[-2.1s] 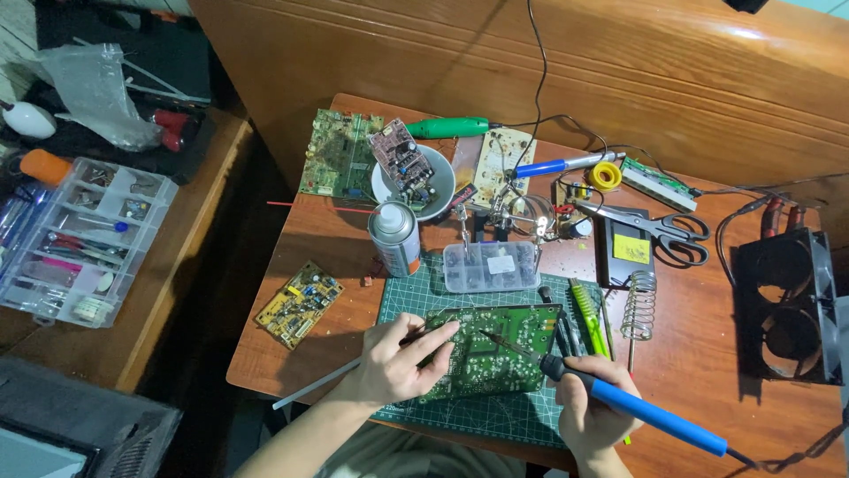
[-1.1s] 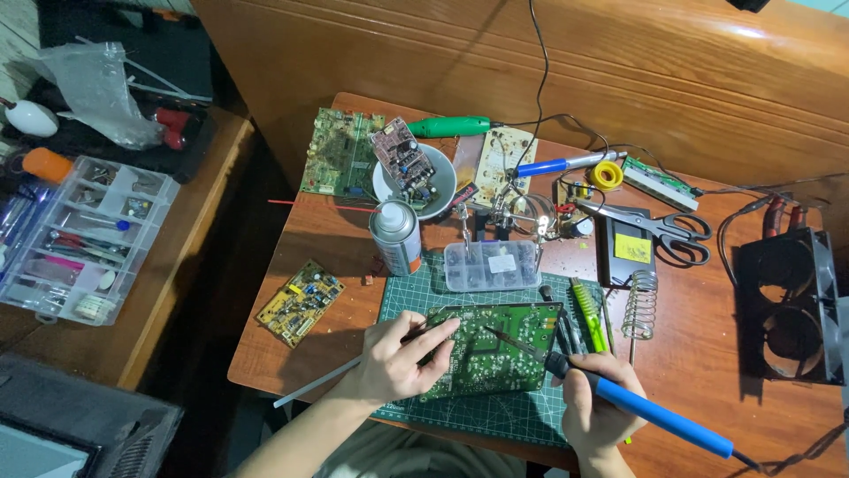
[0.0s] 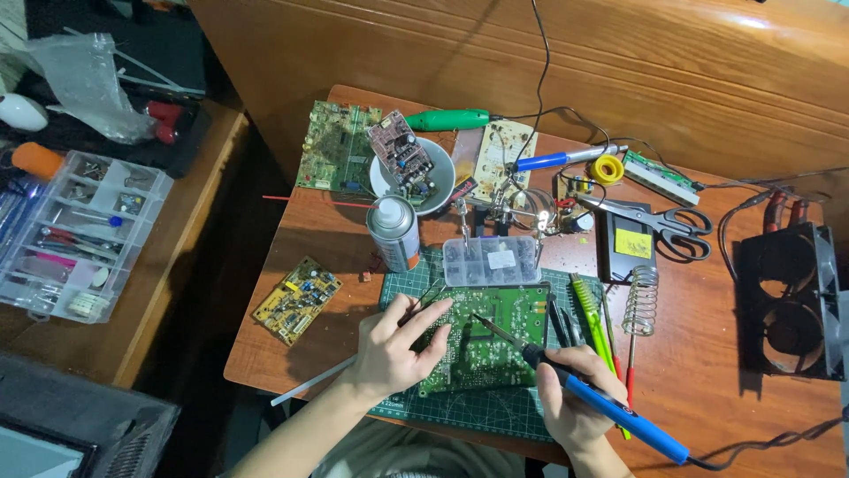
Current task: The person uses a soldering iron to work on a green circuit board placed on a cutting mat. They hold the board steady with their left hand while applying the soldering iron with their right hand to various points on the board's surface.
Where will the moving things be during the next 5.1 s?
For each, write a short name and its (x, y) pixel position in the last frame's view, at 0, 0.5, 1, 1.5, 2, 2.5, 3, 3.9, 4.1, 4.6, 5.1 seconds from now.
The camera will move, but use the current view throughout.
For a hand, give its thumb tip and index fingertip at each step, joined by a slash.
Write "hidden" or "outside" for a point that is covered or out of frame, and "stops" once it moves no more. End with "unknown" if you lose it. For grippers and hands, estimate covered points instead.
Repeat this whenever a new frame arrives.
blue soldering iron: (581, 388) (582, 387) (586, 390) (584, 389) (584, 390) (585, 388) (586, 390) (599, 400) (607, 399) (615, 395) (614, 395)
left hand: (447, 325)/(450, 302) (446, 327)/(449, 304) (447, 326)/(450, 303) (444, 326)/(449, 304) (445, 326)/(450, 304) (446, 327)/(451, 304) (446, 327)/(451, 305) (448, 333)/(453, 310) (452, 340)/(456, 318) stops
right hand: (543, 365)/(552, 354) (543, 364)/(551, 354) (550, 364)/(556, 356) (548, 365)/(555, 356) (547, 366)/(554, 355) (550, 365)/(556, 356) (552, 368)/(557, 357) (565, 374)/(571, 364) (580, 378)/(581, 366) (584, 373)/(584, 364) (584, 372)/(584, 362)

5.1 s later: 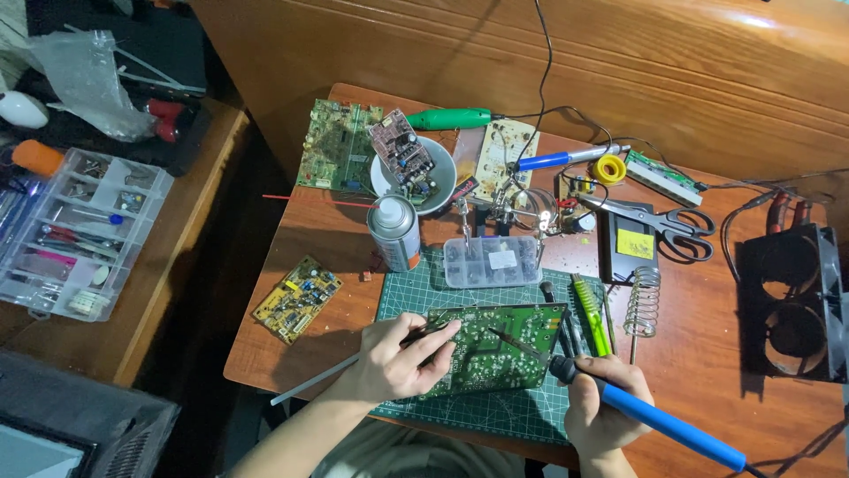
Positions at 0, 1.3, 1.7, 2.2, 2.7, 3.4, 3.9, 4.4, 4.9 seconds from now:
blue soldering iron: (616, 397) (587, 410) (584, 407) (580, 404) (582, 404) (588, 408) stops
left hand: (451, 344)/(457, 325) (455, 379)/(453, 319) (452, 356)/(452, 324) (450, 354)/(453, 323) (449, 351)/(451, 322) (441, 338)/(452, 319) (438, 330)/(453, 318) stops
right hand: (585, 373)/(585, 364) (555, 386)/(562, 375) (552, 380)/(559, 369) (545, 383)/(553, 370) (551, 384)/(558, 371) (558, 385)/(565, 373) (559, 383)/(565, 373) (557, 381)/(565, 371) (565, 384)/(573, 371)

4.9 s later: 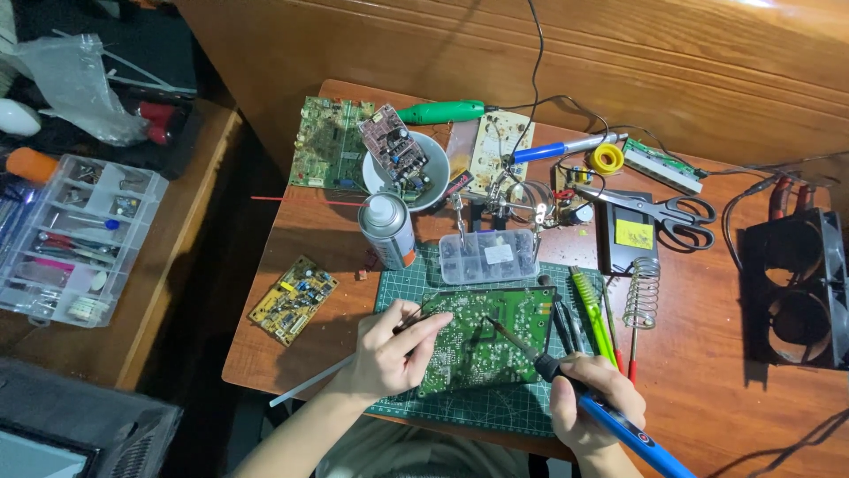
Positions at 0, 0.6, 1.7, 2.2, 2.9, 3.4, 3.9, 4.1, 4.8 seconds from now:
blue soldering iron: (590, 404) (590, 403) (596, 404) (587, 407) (576, 406) (576, 404) (618, 406) (632, 407) (597, 396)
large green circuit board: (484, 340) (485, 339) (485, 339) (482, 337) (483, 340) (483, 339) (478, 337) (461, 332) (421, 326)
left hand: (428, 327)/(449, 314) (426, 325)/(449, 313) (427, 328)/(450, 316) (425, 328)/(449, 313) (427, 329)/(449, 312) (427, 328)/(450, 316) (418, 324)/(442, 313) (391, 320)/(417, 310) (356, 314)/(381, 301)
right hand: (563, 379)/(570, 366) (558, 375)/(566, 366) (576, 382)/(580, 372) (558, 383)/(566, 371) (545, 385)/(552, 373) (546, 385)/(554, 373) (606, 383)/(605, 373) (613, 376)/(610, 374) (565, 364)/(565, 367)

